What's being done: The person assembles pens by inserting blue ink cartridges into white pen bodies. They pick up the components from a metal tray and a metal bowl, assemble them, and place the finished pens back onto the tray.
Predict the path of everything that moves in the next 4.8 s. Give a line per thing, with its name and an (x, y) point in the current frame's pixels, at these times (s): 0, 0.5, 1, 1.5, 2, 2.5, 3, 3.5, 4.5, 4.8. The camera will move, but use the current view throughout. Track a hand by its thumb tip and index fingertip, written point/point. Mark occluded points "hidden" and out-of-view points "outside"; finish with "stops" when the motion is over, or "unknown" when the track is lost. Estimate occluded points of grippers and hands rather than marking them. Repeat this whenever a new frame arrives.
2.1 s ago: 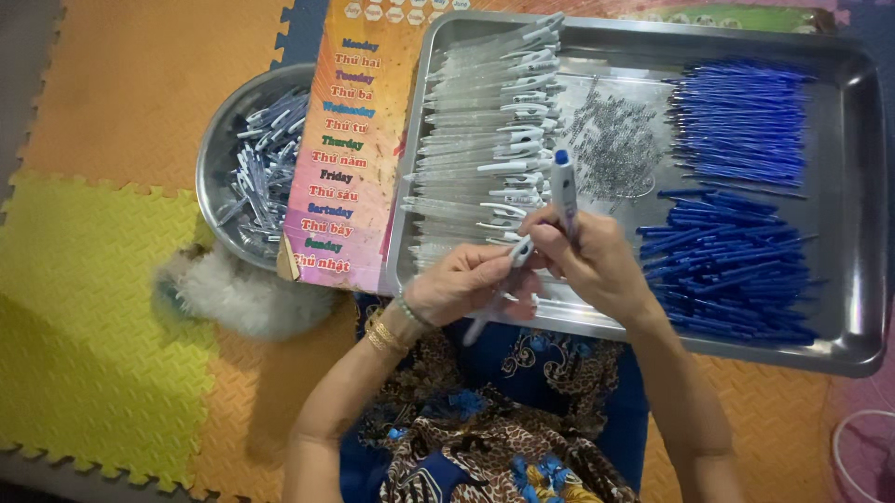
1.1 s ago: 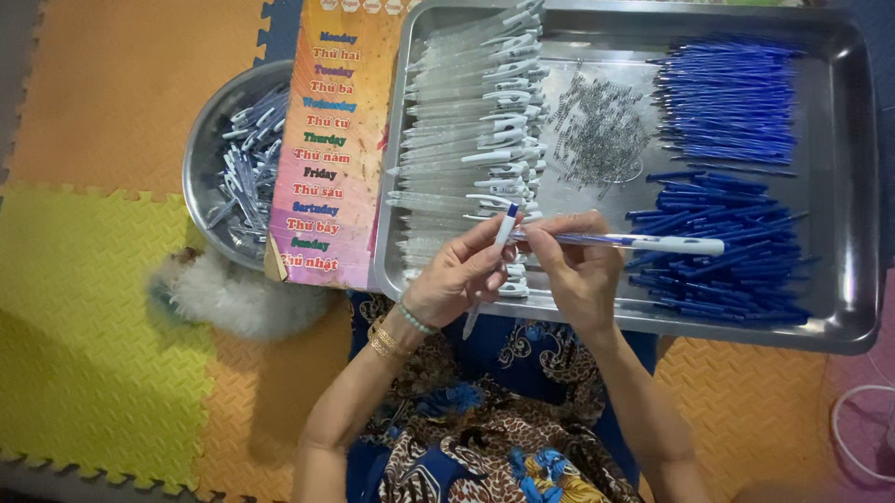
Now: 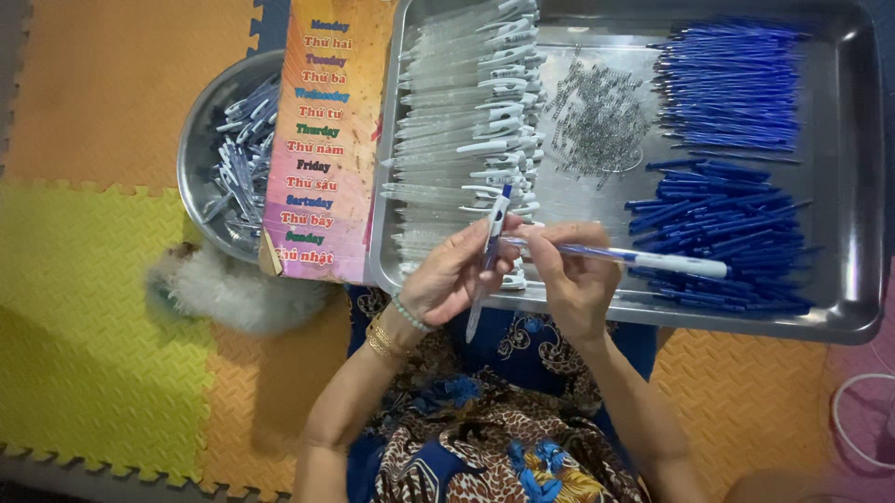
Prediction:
clear pen with white clip and blue button: (615, 256) (606, 261) (608, 258) (562, 337) (646, 213) (656, 148) (637, 155) (644, 164) (697, 188) (762, 140)
clear pen body with white clip: (487, 261) (493, 248) (495, 251) (510, 238) (536, 255) (524, 271) (493, 279) (486, 263) (539, 251) (534, 211)
dark blue pen plunger tube: (506, 191) (509, 182) (513, 187) (527, 188) (555, 199) (586, 211) (568, 201) (583, 199) hidden hidden
thin blue ink cartridge: hidden hidden hidden hidden hidden hidden hidden hidden (621, 224) (634, 188)
left hand: (485, 227)/(514, 216) (488, 229)/(516, 223) (492, 238)/(513, 220) (508, 235)/(519, 216) (546, 249)/(571, 232) (540, 257)/(565, 232) (514, 244)/(537, 213) (536, 233)/(554, 220) (597, 234)/(615, 226) (587, 204)/(600, 196)
right hand: (533, 237)/(547, 238) (522, 242)/(536, 240) (522, 241)/(538, 239) (501, 263)/(502, 270) (585, 203)/(566, 184) (597, 170)/(588, 198) (595, 163)/(586, 164) (598, 176)/(602, 172) (656, 209)/(642, 200) (714, 157)/(705, 167)

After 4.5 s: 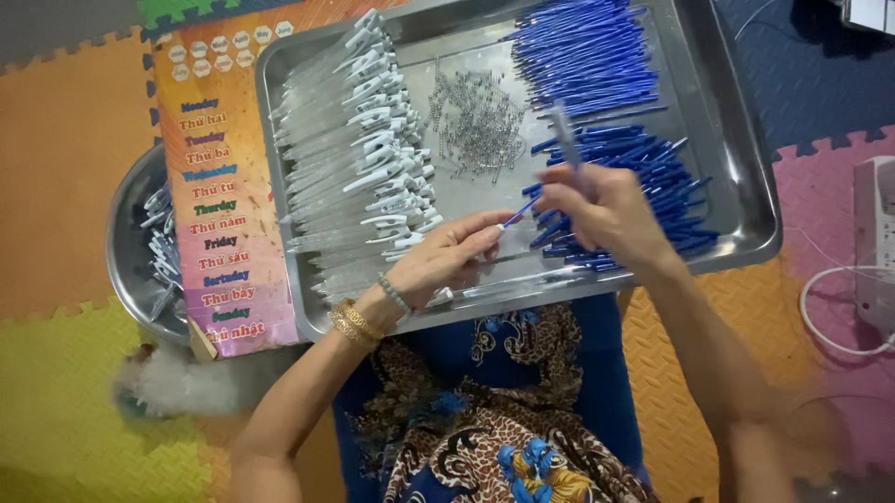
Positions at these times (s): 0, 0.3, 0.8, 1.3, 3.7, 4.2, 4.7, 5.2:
clear pen with white clip and blue button: (575, 162) (618, 101) (688, 42) (695, 41) hidden hidden hidden hidden
clear pen body with white clip: (454, 261) (439, 225) (428, 157) hidden hidden hidden hidden hidden
thin blue ink cartridge: (520, 214) (525, 176) (613, 107) hidden hidden hidden hidden hidden
bunch of blue and white pens: hidden hidden hidden hidden hidden (230, 322) (148, 372) (180, 299)
left hand: (498, 231)/(519, 216) (481, 205)/(498, 192) (472, 145)/(462, 153) (465, 114)/(457, 140) (259, 285)/(264, 302) (255, 316)/(244, 286) (175, 351)/(176, 349) (163, 292)/(180, 276)
right hand: (544, 192)/(534, 186) (584, 128)/(580, 139) (650, 53)/(644, 69) (654, 59)/(648, 74) unknown

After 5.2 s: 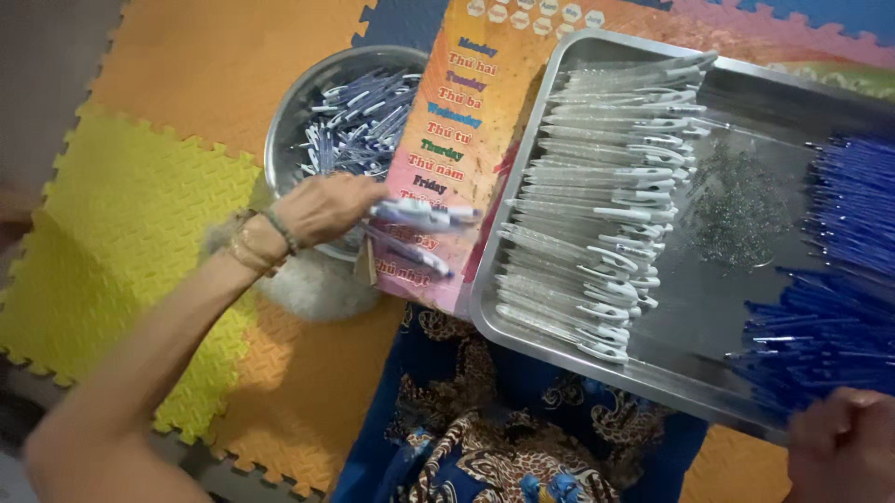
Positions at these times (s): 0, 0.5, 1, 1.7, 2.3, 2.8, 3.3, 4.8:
clear pen with white clip and blue button: hidden hidden hidden (881, 412) (886, 420) (887, 414) (828, 380) (810, 386)
bunch of blue and white pens: (399, 224) (458, 179) (478, 173) (471, 178) stops
clear pen body with white clip: hidden hidden (452, 230) (448, 232) (448, 232) (451, 225) (527, 255) (680, 369)
dark blue pen plunger tube: hidden hidden hidden hidden (432, 285) (437, 275) (528, 288) (674, 290)
left hand: (364, 200)/(386, 194) (461, 184)/(485, 182) (460, 149)/(464, 110) (499, 175)/(511, 144) (422, 201)/(426, 175) (426, 237)/(422, 217) (489, 242)/(475, 222) (619, 328)/(645, 322)
right hand: (867, 398)/(848, 411) (863, 392)/(838, 401) (858, 388)/(836, 398) (854, 388)/(823, 396) (862, 397)/(825, 409) (841, 393)/(818, 406) (777, 375)/(744, 384) (817, 383)/(728, 359)

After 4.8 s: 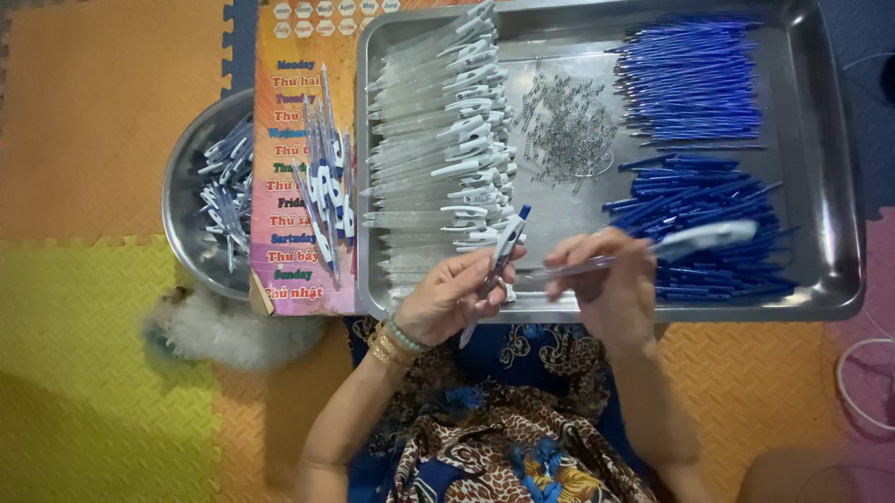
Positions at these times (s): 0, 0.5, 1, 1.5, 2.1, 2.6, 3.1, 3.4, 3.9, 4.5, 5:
clear pen with white clip and blue button: (640, 251) (619, 274) (623, 283) (621, 287) (614, 288) (620, 323) (599, 232) (654, 180) (775, 195) (629, 188) (803, 91)
clear pen body with white clip: (494, 275) (497, 277) (501, 274) (495, 279) (499, 272) (498, 275) (516, 281) (511, 284) (522, 275) (549, 244) (546, 203)
dark blue pen plunger tube: (524, 212) (522, 220) (521, 222) (520, 218) (514, 216) (519, 221) (555, 226) (579, 229) (708, 228) hidden hidden
thin blue ink cartridge: hidden hidden hidden hidden hidden hidden hidden hidden (572, 237) (582, 220) (706, 140)
left hand: (489, 264)/(517, 250) (494, 263)/(515, 248) (498, 271)/(509, 248) (492, 264)/(517, 258) (493, 259)/(513, 246) (500, 264)/(512, 238) (518, 271)/(541, 248) (518, 273)/(540, 248) (529, 269)/(553, 245) (547, 239)/(571, 220) (536, 204)/(556, 182)
right hand: (640, 246)/(578, 255) (527, 265)/(549, 263) (529, 269)/(547, 269) (529, 265)/(547, 271) (521, 264)/(538, 269) (538, 285)/(540, 292) (549, 232)/(550, 229) (597, 182)/(609, 196) (731, 188)/(750, 223) (593, 208)/(580, 210) (751, 97)/(743, 122)

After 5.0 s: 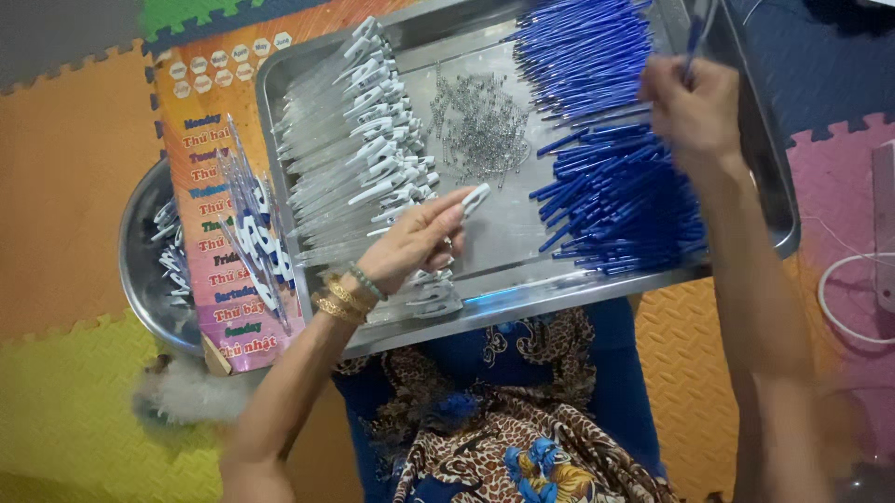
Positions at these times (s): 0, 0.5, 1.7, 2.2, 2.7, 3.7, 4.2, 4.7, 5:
clear pen with white clip and blue button: (692, 49) (687, 59) (611, 67) (617, 101) (609, 105) (687, 115) (661, 219) (574, 246) (427, 272)
clear pen body with white clip: (435, 231) (429, 180) (347, 149) hidden hidden hidden hidden hidden hidden
clear pen body with white clip: hidden hidden hidden hidden hidden hidden hidden (168, 203) (331, 236)
dark blue pen plunger tube: hidden hidden hidden hidden hidden hidden hidden (266, 260) (416, 285)
left hand: (459, 217)/(478, 187) (462, 169)/(474, 157) (373, 160)/(373, 143) (366, 174)/(351, 147) (574, 141)/(562, 127) (239, 160)/(235, 151) (241, 201)/(239, 205) (177, 211)/(180, 185) (335, 245)/(337, 208)
right hand: (646, 64)/(645, 90) (636, 59)/(619, 73) (567, 92)/(558, 99) (622, 102)/(614, 86) (604, 112)/(608, 101) (655, 118)/(682, 131) (622, 222)/(625, 214) (535, 260)/(523, 262) (414, 301)/(403, 272)

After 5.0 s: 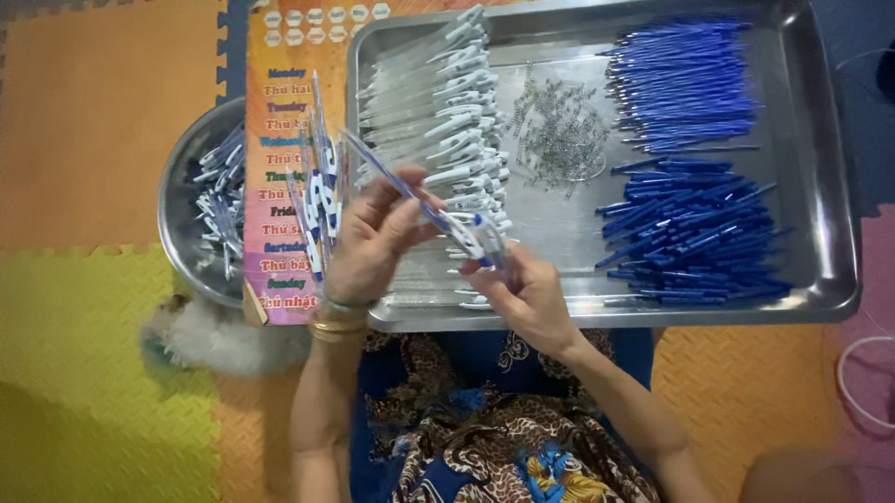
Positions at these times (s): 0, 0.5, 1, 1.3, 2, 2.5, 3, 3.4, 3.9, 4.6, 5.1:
clear pen with white clip and blue button: (494, 251) (563, 270) (666, 282) (618, 310) (622, 318) (586, 355) (643, 256) (707, 205) (806, 215) (600, 229) (655, 206)
clear pen body with white clip: (413, 196) (479, 309) (485, 282) (496, 285) (501, 287) (502, 278) (512, 294) (517, 309) (540, 298) (555, 240) (511, 228)
dark blue pen plunger tube: (484, 261) (505, 242) (523, 227) (527, 225) (530, 232) (524, 223) (559, 246) (621, 245) hidden hidden hidden
left hand: (416, 205)/(422, 171) (484, 292)/(520, 270) (486, 263)/(518, 264) (497, 264)/(523, 262) (505, 274)/(529, 261) (505, 270)/(522, 247) (513, 280)/(539, 267) (535, 294)/(562, 282) (557, 280)/(581, 277) (535, 249)/(526, 248) (527, 238)/(549, 226)
right hand: (476, 277)/(469, 247) (530, 285)/(531, 282) (677, 284)/(588, 284) (528, 284)/(553, 285) (531, 287)/(553, 291) (521, 289)/(526, 293) (585, 252)/(566, 236) (666, 212)/(630, 233) (769, 211)/(768, 213) (577, 227)/(558, 232) (608, 225)/(599, 225)

